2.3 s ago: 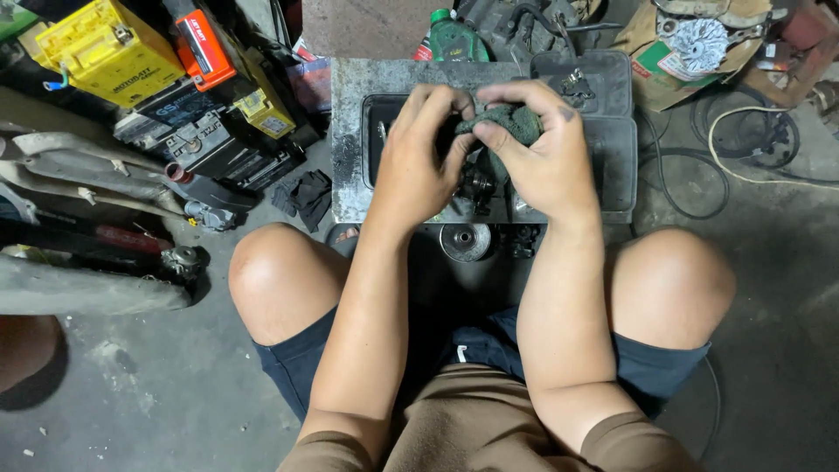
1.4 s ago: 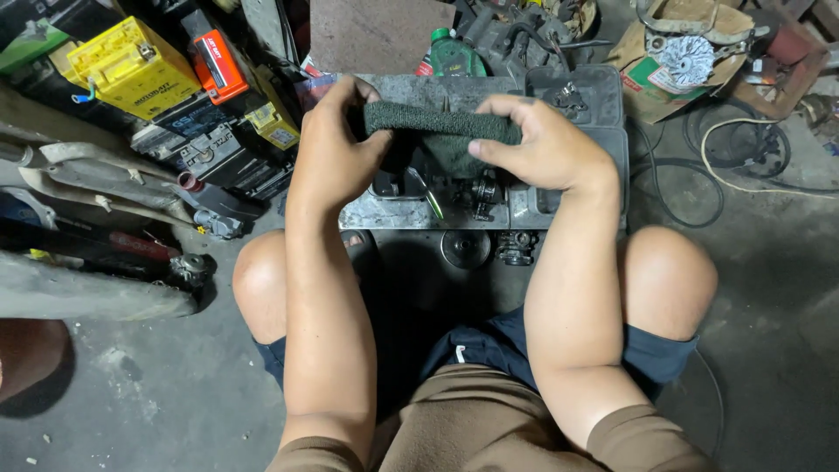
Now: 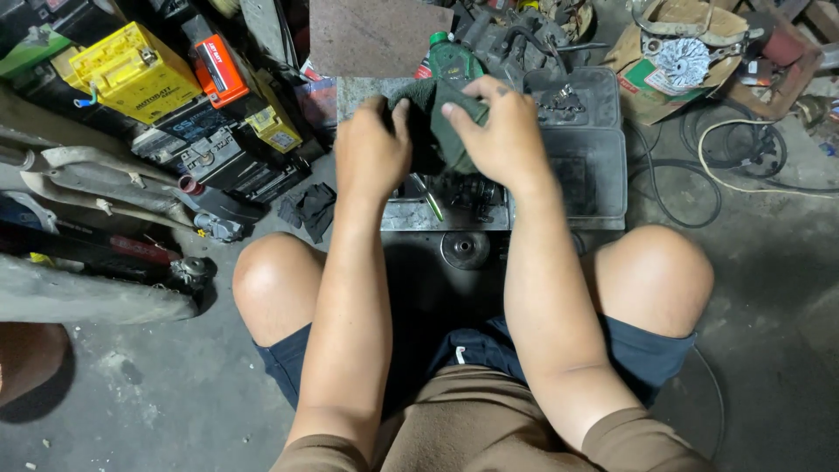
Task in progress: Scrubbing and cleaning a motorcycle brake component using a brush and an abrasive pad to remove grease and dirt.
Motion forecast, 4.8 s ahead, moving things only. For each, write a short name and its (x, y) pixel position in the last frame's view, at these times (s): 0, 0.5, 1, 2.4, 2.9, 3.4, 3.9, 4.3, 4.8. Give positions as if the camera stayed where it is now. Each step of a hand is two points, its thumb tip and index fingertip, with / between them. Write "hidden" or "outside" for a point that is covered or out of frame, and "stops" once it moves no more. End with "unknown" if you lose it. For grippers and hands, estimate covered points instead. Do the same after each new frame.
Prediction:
dark green scrubbing cloth: (433, 122) (433, 95) (450, 112) (400, 132) (398, 119) (435, 114) (421, 122) (412, 117) (397, 131)
left hand: (399, 107)/(389, 116) (421, 104)/(420, 89) (389, 151)/(414, 59) (390, 151)/(392, 148) (387, 143)/(380, 124) (421, 119)/(422, 67) (403, 111)/(405, 78) (395, 115)/(392, 110) (393, 138)/(386, 132)
right hand: (451, 112)/(464, 101) (437, 109)/(462, 77) (443, 115)/(442, 101) (406, 108)/(371, 75) (427, 114)/(397, 75) (435, 138)/(459, 120) (425, 166)/(452, 143) (438, 135)/(408, 105) (405, 105)/(402, 93)

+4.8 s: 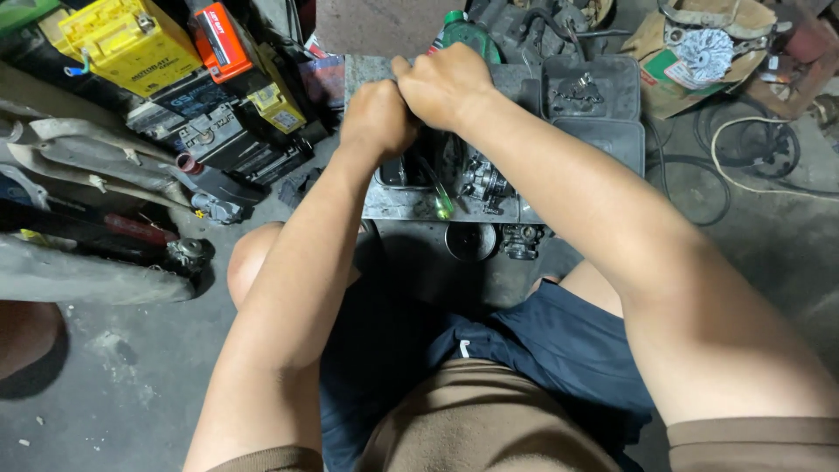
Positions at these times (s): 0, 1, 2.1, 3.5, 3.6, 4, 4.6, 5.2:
dark green scrubbing cloth: (409, 111) (405, 106) (437, 87) (494, 121) (504, 121) (519, 110) (582, 93) (581, 102)
black metal brake caliper: (486, 182) (486, 182) (486, 182) (486, 182) (486, 182) (486, 182) (505, 172) (504, 170)
left hand: (404, 119)/(397, 112) (415, 123)/(410, 120) (425, 80)/(403, 79) (496, 108)/(459, 110) (490, 117)/(461, 116) (476, 119)/(463, 105) (515, 191)/(478, 149) (509, 184)/(473, 164)
right hand: (419, 84)/(416, 71) (407, 78)/(414, 79) (444, 97)/(452, 56) (509, 119)/(502, 93) (532, 109)/(519, 91) (529, 121)/(542, 90) (608, 78)/(603, 69) (599, 87)/(597, 82)

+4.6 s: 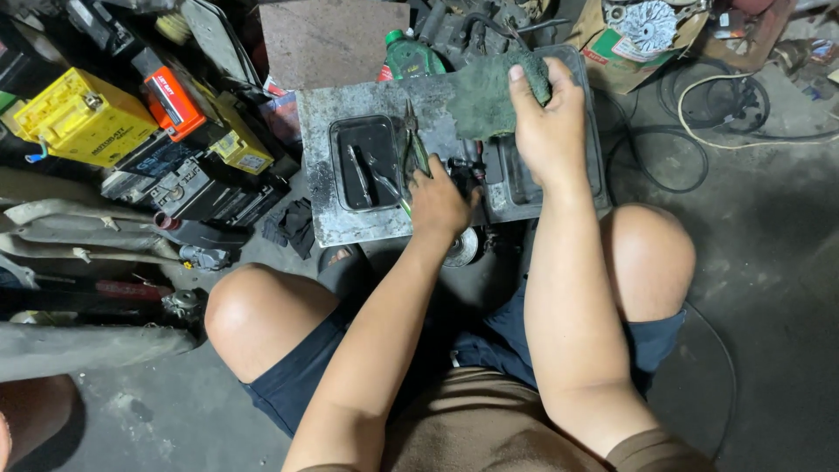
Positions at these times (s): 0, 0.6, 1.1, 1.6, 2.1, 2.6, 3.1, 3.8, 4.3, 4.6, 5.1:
dark green scrubbing cloth: (497, 94) (498, 103) (505, 96) (443, 141) (424, 145) (434, 147) (432, 155) (429, 123) (434, 151) (437, 152) (443, 139)
black metal brake caliper: (461, 177) (461, 174) (457, 166) (415, 135) (389, 139) (395, 151) (395, 159) (402, 146) (394, 152) (399, 142) (409, 166)
left hand: (474, 193)/(430, 160) (469, 187)/(431, 174) (444, 149)/(436, 155) (382, 111)/(418, 112) (359, 125)/(382, 107) (336, 129)/(384, 106) (334, 145)/(368, 109) (359, 124)/(382, 138) (347, 134)/(378, 128) (388, 131)/(384, 140) (386, 133)/(390, 145)
right hand: (516, 76)/(512, 68) (510, 86)/(509, 81) (512, 86)/(513, 81) (432, 147)/(427, 108) (428, 177)/(413, 127) (422, 162)/(414, 116) (423, 145)/(413, 117) (412, 130)/(433, 94) (413, 145)/(412, 109) (428, 132)/(428, 117) (459, 98)/(440, 104)

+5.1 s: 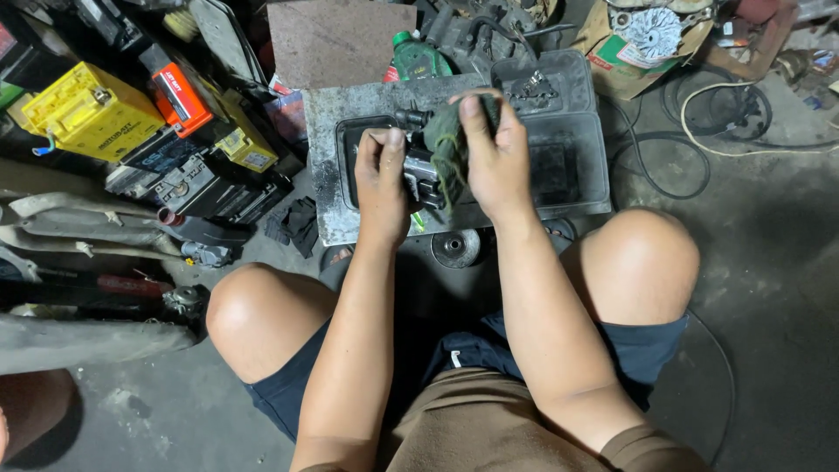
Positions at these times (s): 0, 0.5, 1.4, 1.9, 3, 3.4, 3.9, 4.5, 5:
dark green scrubbing cloth: (454, 140) (443, 150) (419, 171) (429, 154) (435, 164) (426, 167) (437, 185) (442, 168) (441, 177)
black metal brake caliper: (418, 167) (389, 149) (374, 144) (371, 149) (387, 147) (384, 146) (400, 159) (406, 145) (394, 154)
left hand: (396, 133)/(400, 146) (343, 126)/(364, 142) (344, 147)/(343, 152) (334, 156)/(358, 151) (352, 140)/(370, 139) (349, 141)/(364, 151) (355, 149)/(380, 136) (373, 128)/(387, 118) (334, 128)/(374, 112)
right hand: (470, 101)/(451, 106) (450, 125)/(442, 118) (406, 167)/(408, 126) (412, 161)/(434, 132) (423, 189)/(443, 128) (417, 156)/(423, 137) (431, 186)/(439, 163) (424, 158)/(428, 136) (430, 163)/(432, 128)

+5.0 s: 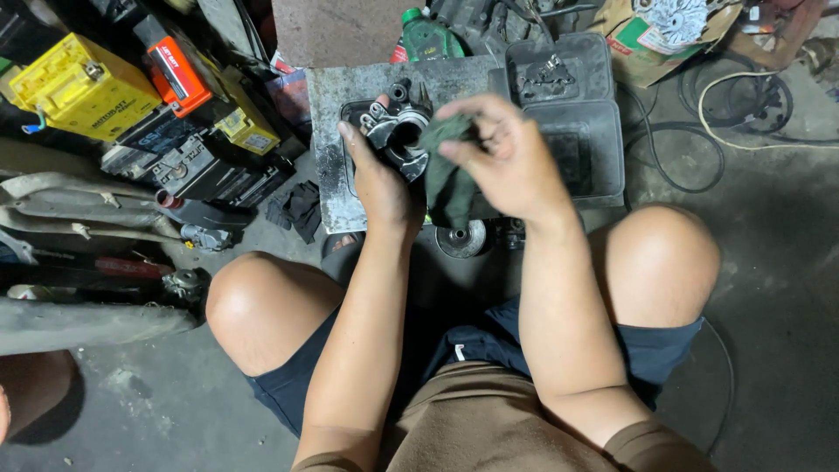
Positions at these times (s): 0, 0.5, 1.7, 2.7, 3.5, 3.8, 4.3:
dark green scrubbing cloth: (450, 164) (460, 146) (475, 126) (482, 133) (454, 145) (444, 149) (435, 148)
black metal brake caliper: (400, 138) (419, 140) (421, 150) (457, 171) (403, 151) (395, 155) (386, 154)
left hand: (336, 108)/(378, 92) (371, 127)/(400, 100) (458, 164)/(399, 109) (496, 188)/(445, 142) (344, 144)/(374, 119) (337, 129)/(375, 124) (330, 121)/(369, 121)
right hand: (439, 149)/(442, 111) (434, 149)/(441, 117) (467, 123)/(466, 105) (477, 145)/(481, 103) (450, 136)/(444, 113) (438, 156)/(429, 119) (431, 167)/(438, 126)

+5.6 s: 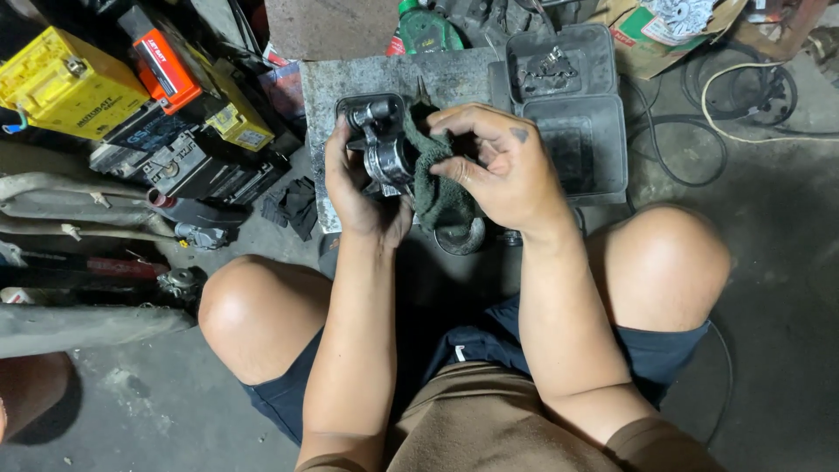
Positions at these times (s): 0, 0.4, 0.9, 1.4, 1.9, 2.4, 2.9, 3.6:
dark green scrubbing cloth: (439, 174) (442, 151) (452, 149) (447, 141) (438, 140) (434, 140) (437, 143) (435, 123)
black metal brake caliper: (385, 155) (401, 164) (431, 196) (429, 189) (401, 167) (396, 169) (404, 161) (408, 151)
left hand: (338, 119)/(364, 118) (349, 118)/(376, 121) (409, 141)/(413, 151) (400, 139)/(408, 153) (348, 127)/(376, 131) (345, 139)/(373, 136) (319, 136)/(382, 114) (457, 172)/(395, 99)
right hand: (427, 164)/(434, 140) (431, 130)/(442, 121) (437, 164)/(445, 139) (437, 151)/(439, 131) (418, 177)/(418, 134) (414, 186)/(423, 136) (401, 211)/(427, 121) (427, 195)/(436, 115)

